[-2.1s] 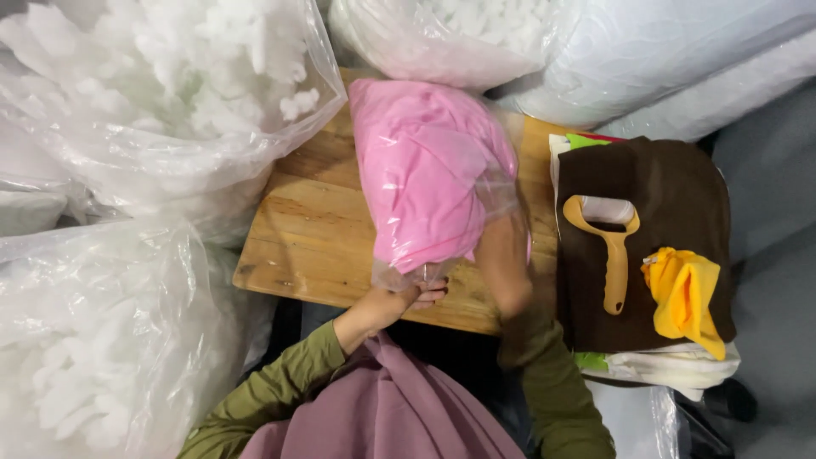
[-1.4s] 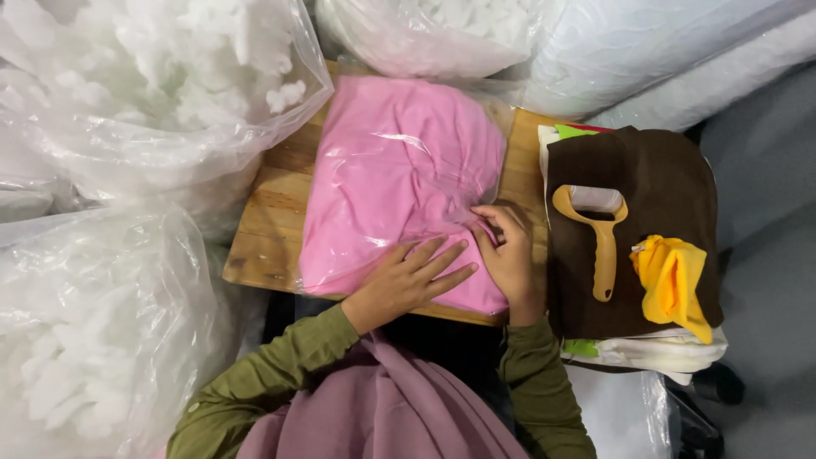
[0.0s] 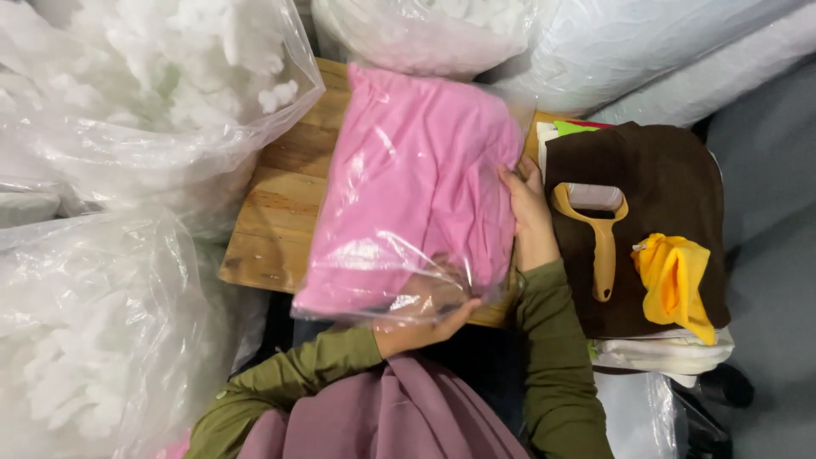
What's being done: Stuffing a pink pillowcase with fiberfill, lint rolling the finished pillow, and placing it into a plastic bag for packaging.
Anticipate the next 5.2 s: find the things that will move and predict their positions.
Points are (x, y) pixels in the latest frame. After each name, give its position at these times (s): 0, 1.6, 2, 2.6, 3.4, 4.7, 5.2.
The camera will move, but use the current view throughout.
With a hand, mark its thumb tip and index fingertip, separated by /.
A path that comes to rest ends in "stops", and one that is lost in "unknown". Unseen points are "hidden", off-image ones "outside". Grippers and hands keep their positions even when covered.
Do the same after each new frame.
pink pillow in clear plastic bag: (411, 194) (426, 183) (441, 192) (429, 177) stops
left hand: (486, 301)/(463, 312) (418, 273)/(440, 232) (451, 318)/(460, 306) (404, 161)/(404, 107) (428, 147)/(426, 111) (432, 139)/(433, 115) (428, 230)/(417, 171)
right hand: (499, 162)/(526, 157) (471, 336)/(471, 309) (539, 290)/(551, 265) (418, 174)/(424, 132) (432, 163)/(433, 127) (435, 156)/(441, 125) (433, 201)/(447, 159)

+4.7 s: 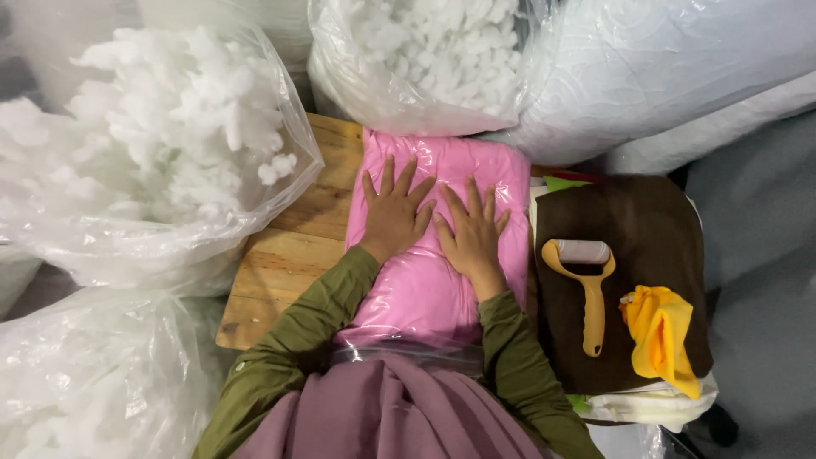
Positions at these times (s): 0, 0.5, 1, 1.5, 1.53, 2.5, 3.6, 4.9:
pink pillow in clear plastic bag: (436, 242) (433, 251) (446, 260) (441, 255) (441, 254) (444, 252) (435, 258) (431, 254)
yellow cloth: (660, 335) (660, 335) (661, 331) (633, 300) (603, 293) (403, 269) (487, 173) (520, 294)
left hand: (434, 204)/(434, 180) (433, 300)/(421, 243) (402, 284)/(371, 239) (393, 278)/(352, 235) (394, 279)/(352, 236) (384, 289)/(366, 248) (384, 285)/(354, 243) (377, 285)/(351, 246)
right hand: (436, 219)/(442, 189) (437, 269)/(450, 229) (641, 311)/(685, 305) (624, 312)/(671, 286) (595, 310)/(636, 281) (409, 277)/(375, 259) (474, 199)/(476, 165) (502, 296)/(533, 271)

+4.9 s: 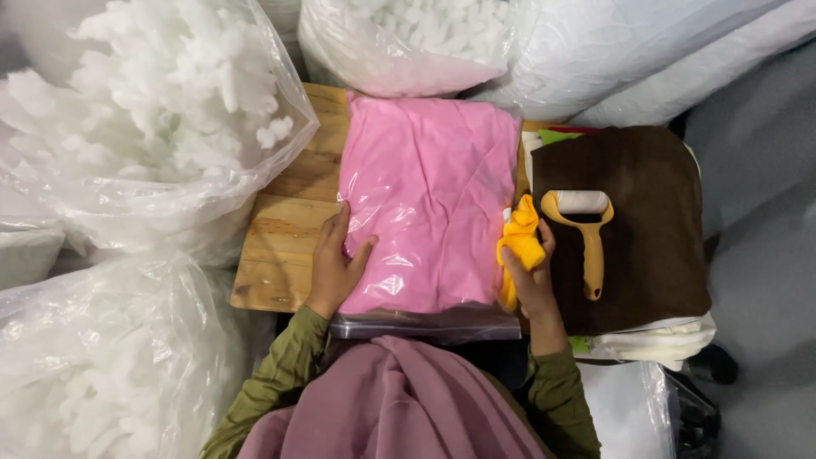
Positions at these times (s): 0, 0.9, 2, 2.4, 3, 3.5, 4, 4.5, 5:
pink pillow in clear plastic bag: (428, 208) (387, 231) (409, 210) (415, 212) (414, 210) (409, 210) (415, 211) (433, 211) (431, 203)
yellow cloth: (519, 242) (426, 209) (450, 158) (445, 129) (403, 207) (503, 174) (466, 230) (416, 287) (565, 233)
left hand: (377, 240)/(349, 203) (315, 222)/(300, 192) (397, 215)/(388, 173) (399, 217)/(387, 174) (391, 227)/(381, 183) (398, 220)/(384, 176) (400, 224)/(388, 178) (411, 219)/(402, 173) (392, 205)/(384, 169)
right hand: (502, 246)/(532, 221) (419, 249)/(428, 199) (442, 184)/(442, 149) (436, 150)/(435, 124) (398, 220)/(392, 192) (488, 192)/(496, 171) (457, 243)/(460, 218) (415, 301)/(407, 279) (539, 248)/(562, 230)

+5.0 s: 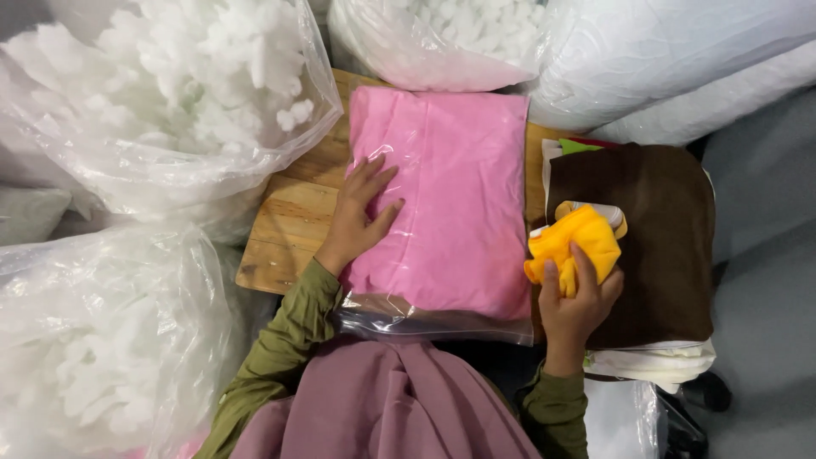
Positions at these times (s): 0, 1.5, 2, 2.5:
pink pillow in clear plastic bag: (439, 207) hidden outside outside
yellow cloth: (574, 249) (509, 259) stops
right hand: (546, 262)/(570, 245) (381, 284)/(375, 258) (413, 273)/(412, 256) (464, 295)/(461, 282)

